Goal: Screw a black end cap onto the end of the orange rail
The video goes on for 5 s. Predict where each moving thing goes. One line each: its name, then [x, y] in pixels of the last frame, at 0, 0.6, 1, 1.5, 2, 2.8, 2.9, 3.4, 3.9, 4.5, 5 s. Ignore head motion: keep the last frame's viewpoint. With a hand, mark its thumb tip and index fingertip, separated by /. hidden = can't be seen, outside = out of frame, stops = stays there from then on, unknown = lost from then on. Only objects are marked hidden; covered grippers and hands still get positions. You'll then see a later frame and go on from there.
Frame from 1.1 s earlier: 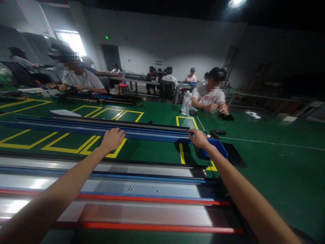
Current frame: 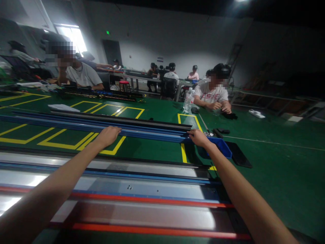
blue metal rail: [103, 129] [105, 131] [104, 132] [104, 132] [104, 133] [106, 138] [107, 138] [108, 139] [108, 141] [109, 142] [109, 145]
left hand: [120, 131]/[122, 130] [123, 130]/[121, 133] [121, 131]/[119, 133] [117, 132]/[115, 131] [119, 132]/[114, 133] [117, 134]/[111, 136] [117, 135]/[111, 137] [116, 136]/[108, 138] [116, 137]/[107, 139] [114, 138]/[104, 141] [113, 140]/[101, 143]
right hand: [186, 136]/[186, 133] [189, 136]/[187, 134] [188, 135]/[189, 134] [189, 136]/[190, 133] [189, 136]/[190, 133] [190, 137]/[190, 135] [190, 138]/[190, 135] [190, 138]/[191, 137] [189, 139]/[192, 140] [193, 143]/[192, 142] [193, 144]/[193, 143]

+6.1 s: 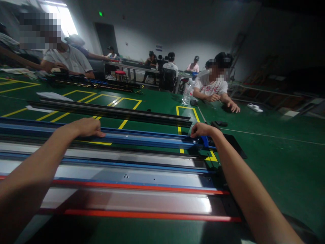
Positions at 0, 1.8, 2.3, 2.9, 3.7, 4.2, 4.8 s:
blue metal rail: [102, 135] [98, 142] [98, 140] [105, 141] stops
right hand: [191, 139]/[192, 137] [191, 145]/[194, 142] [190, 143]/[190, 141] [188, 132]/[188, 130] [176, 128]/[179, 118] [176, 127]/[180, 119] [177, 128]/[181, 120]

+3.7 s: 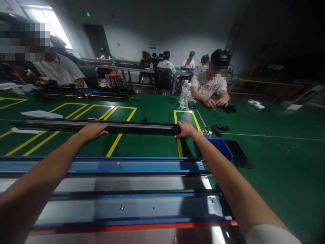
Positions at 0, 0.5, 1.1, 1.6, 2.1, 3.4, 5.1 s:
black-edged silver rail: [101, 127] [102, 127] [100, 128] [98, 132] [93, 134] [69, 151] [64, 179]
left hand: [107, 130]/[107, 127] [103, 130]/[106, 129] [100, 130]/[103, 129] [100, 135]/[104, 134] unknown
right hand: [175, 137]/[177, 126] [174, 136]/[177, 127] [176, 138]/[179, 129] [176, 141]/[179, 130] [176, 142]/[179, 131] [186, 153]/[189, 135] [193, 189]/[198, 156]

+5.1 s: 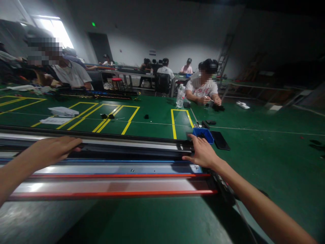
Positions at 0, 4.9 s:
black-edged silver rail: [96, 146] [109, 211]
right hand: [183, 157]/[187, 135] [212, 190]/[203, 190]

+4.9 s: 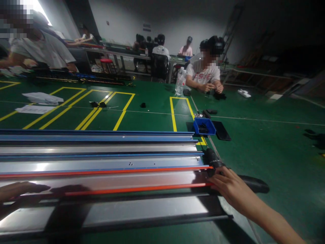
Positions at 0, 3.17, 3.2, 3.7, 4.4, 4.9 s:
orange-edged silver rail: [111, 182] [103, 170] [103, 169] [105, 150] [106, 131] [105, 124]
right hand: [215, 182]/[205, 182] [222, 171]/[213, 171] [221, 170]/[213, 170] [215, 157]/[211, 157] [209, 137]/[204, 136] [203, 128]/[200, 130]

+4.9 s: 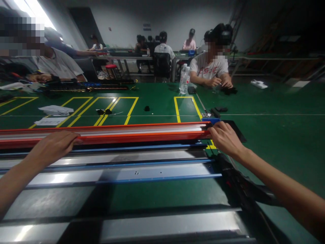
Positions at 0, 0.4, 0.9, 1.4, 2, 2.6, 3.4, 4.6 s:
orange-edged silver rail: [108, 135] [106, 130] [105, 129] [102, 129] [104, 130] [104, 130] [101, 130] [99, 125]
left hand: [77, 139]/[78, 136] [82, 135]/[84, 133] [77, 134]/[79, 131] [77, 133]/[81, 131] [91, 134]/[91, 132] [96, 135]/[94, 135] [95, 135]/[96, 136] [100, 129]/[103, 130]
right hand: [212, 132]/[209, 133] [208, 128]/[207, 129] [199, 126]/[198, 127] [193, 128]/[193, 128] [193, 129]/[194, 130] [193, 130]/[194, 131] [188, 125]/[189, 118] [186, 122]/[187, 120]

